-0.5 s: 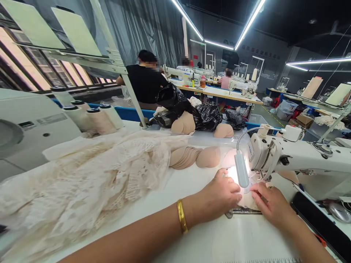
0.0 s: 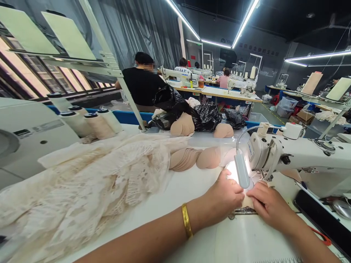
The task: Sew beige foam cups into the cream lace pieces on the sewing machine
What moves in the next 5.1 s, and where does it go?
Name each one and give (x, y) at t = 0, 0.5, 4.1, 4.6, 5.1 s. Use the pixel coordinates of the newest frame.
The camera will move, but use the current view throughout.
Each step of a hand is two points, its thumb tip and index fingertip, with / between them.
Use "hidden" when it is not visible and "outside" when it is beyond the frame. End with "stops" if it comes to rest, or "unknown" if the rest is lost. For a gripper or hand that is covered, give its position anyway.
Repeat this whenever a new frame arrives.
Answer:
cream lace piece with foam cup: (245, 190) (235, 175) hidden hidden hidden
cream lace piece: hidden hidden hidden outside (220, 220)
red-handled thread snips: (321, 237) (321, 237) (303, 226) (237, 238) (278, 214)
left hand: (237, 200)/(233, 207) (230, 172)/(233, 176) unknown
right hand: (255, 198)/(247, 202) (255, 192)/(250, 195) (294, 219)/(293, 214) (235, 239)/(232, 233) (274, 213)/(273, 207)

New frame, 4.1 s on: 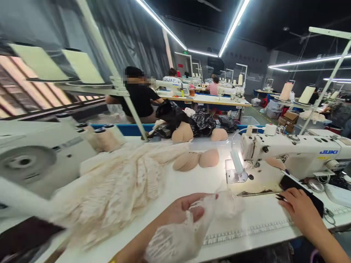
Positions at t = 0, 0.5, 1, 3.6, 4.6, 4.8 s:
cream lace piece: hidden (199, 242) (221, 204) (216, 210) (222, 177) (227, 184)
beige foam cup: hidden hidden hidden (208, 204) (220, 177) (225, 183)
red-handled thread snips: (284, 199) (235, 204) (266, 192) (279, 193) stops
right hand: (278, 195)/(277, 193) (233, 206)/(231, 205) (262, 191)/(262, 188) (224, 183)/(225, 191) (237, 186)/(232, 181) (236, 187)/(234, 192)

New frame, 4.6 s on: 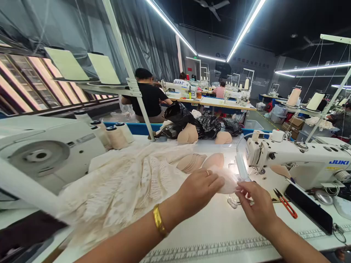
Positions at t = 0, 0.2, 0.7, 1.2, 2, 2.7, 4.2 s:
cream lace piece: (226, 183) (231, 190) (236, 194) (236, 195) (231, 187) (228, 173) (221, 215)
beige foam cup: (225, 182) (229, 189) (234, 189) (235, 189) (230, 182) (227, 172) (225, 217)
left hand: (216, 189)/(217, 191) (225, 201)/(223, 204) (227, 192)/(227, 201) (230, 192)/(230, 200) (239, 191)/(238, 195) (240, 185)/(241, 188) (228, 203)/(233, 195)
right hand: (242, 193)/(237, 188) (240, 194)/(238, 199) (245, 196)/(240, 199) (246, 196)/(241, 201) (247, 196)/(241, 201) (247, 192)/(243, 195) (235, 224)/(232, 210)

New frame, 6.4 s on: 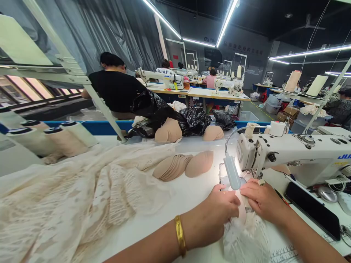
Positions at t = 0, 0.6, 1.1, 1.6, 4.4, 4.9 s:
cream lace piece: (245, 230) (245, 228) (242, 218) (240, 212) (237, 191) (238, 192)
beige foam cup: (241, 209) (243, 207) (240, 200) (237, 198) (232, 194) (233, 194)
left hand: (219, 223)/(228, 228) (216, 228)/(224, 229) (223, 208)/(232, 214) (218, 207)/(231, 209) unknown
right hand: (251, 195)/(240, 200) (252, 195)/(241, 198) (253, 194)/(241, 196) (256, 193)/(246, 197) (251, 186)/(250, 188) (252, 183)/(249, 182)

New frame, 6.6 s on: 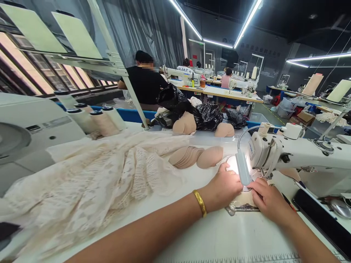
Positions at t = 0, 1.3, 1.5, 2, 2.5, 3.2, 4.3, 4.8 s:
cream lace piece: (240, 178) (229, 164) stops
cream lace piece: hidden (192, 241) (199, 235) (192, 251) (196, 250) (195, 242) (220, 196) (233, 194)
beige foam cup: hidden hidden hidden hidden hidden (182, 159) (216, 193) (231, 190)
left hand: (238, 184)/(235, 190) (180, 223)/(179, 230) (197, 244)/(200, 221) (198, 223)/(197, 220) (207, 218)/(202, 216) (175, 152)/(180, 156) (218, 200)/(205, 199) (223, 197)/(222, 206)
right hand: (254, 191)/(246, 192) (201, 216)/(197, 207) (204, 219)/(201, 209) (212, 222)/(216, 222) (220, 205)/(220, 217) (217, 202)/(218, 214) (244, 198)/(232, 203) (248, 195)/(239, 201)

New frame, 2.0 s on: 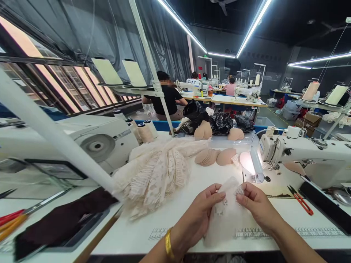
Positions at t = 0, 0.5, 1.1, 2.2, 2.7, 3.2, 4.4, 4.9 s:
cream lace piece: (225, 212) (226, 217) (223, 214) (240, 180) (247, 184) (250, 187) (248, 182) (248, 181)
beige foam cup: hidden hidden (205, 157) (236, 177) (245, 181) (248, 183) (247, 179) (248, 176)
left hand: (228, 194)/(225, 196) (232, 194)/(227, 196) (201, 152)/(203, 154) (238, 183)/(229, 182) (239, 186)/(240, 192) (247, 185)/(246, 190) (251, 180)/(250, 184) (251, 179)/(248, 181)
right hand: (237, 195)/(238, 199) (239, 188)/(239, 199) (237, 187)/(237, 197) (258, 180)/(249, 184) (260, 185)/(252, 189) (262, 189)/(254, 193) (262, 184)/(256, 185) (262, 183)/(257, 184)

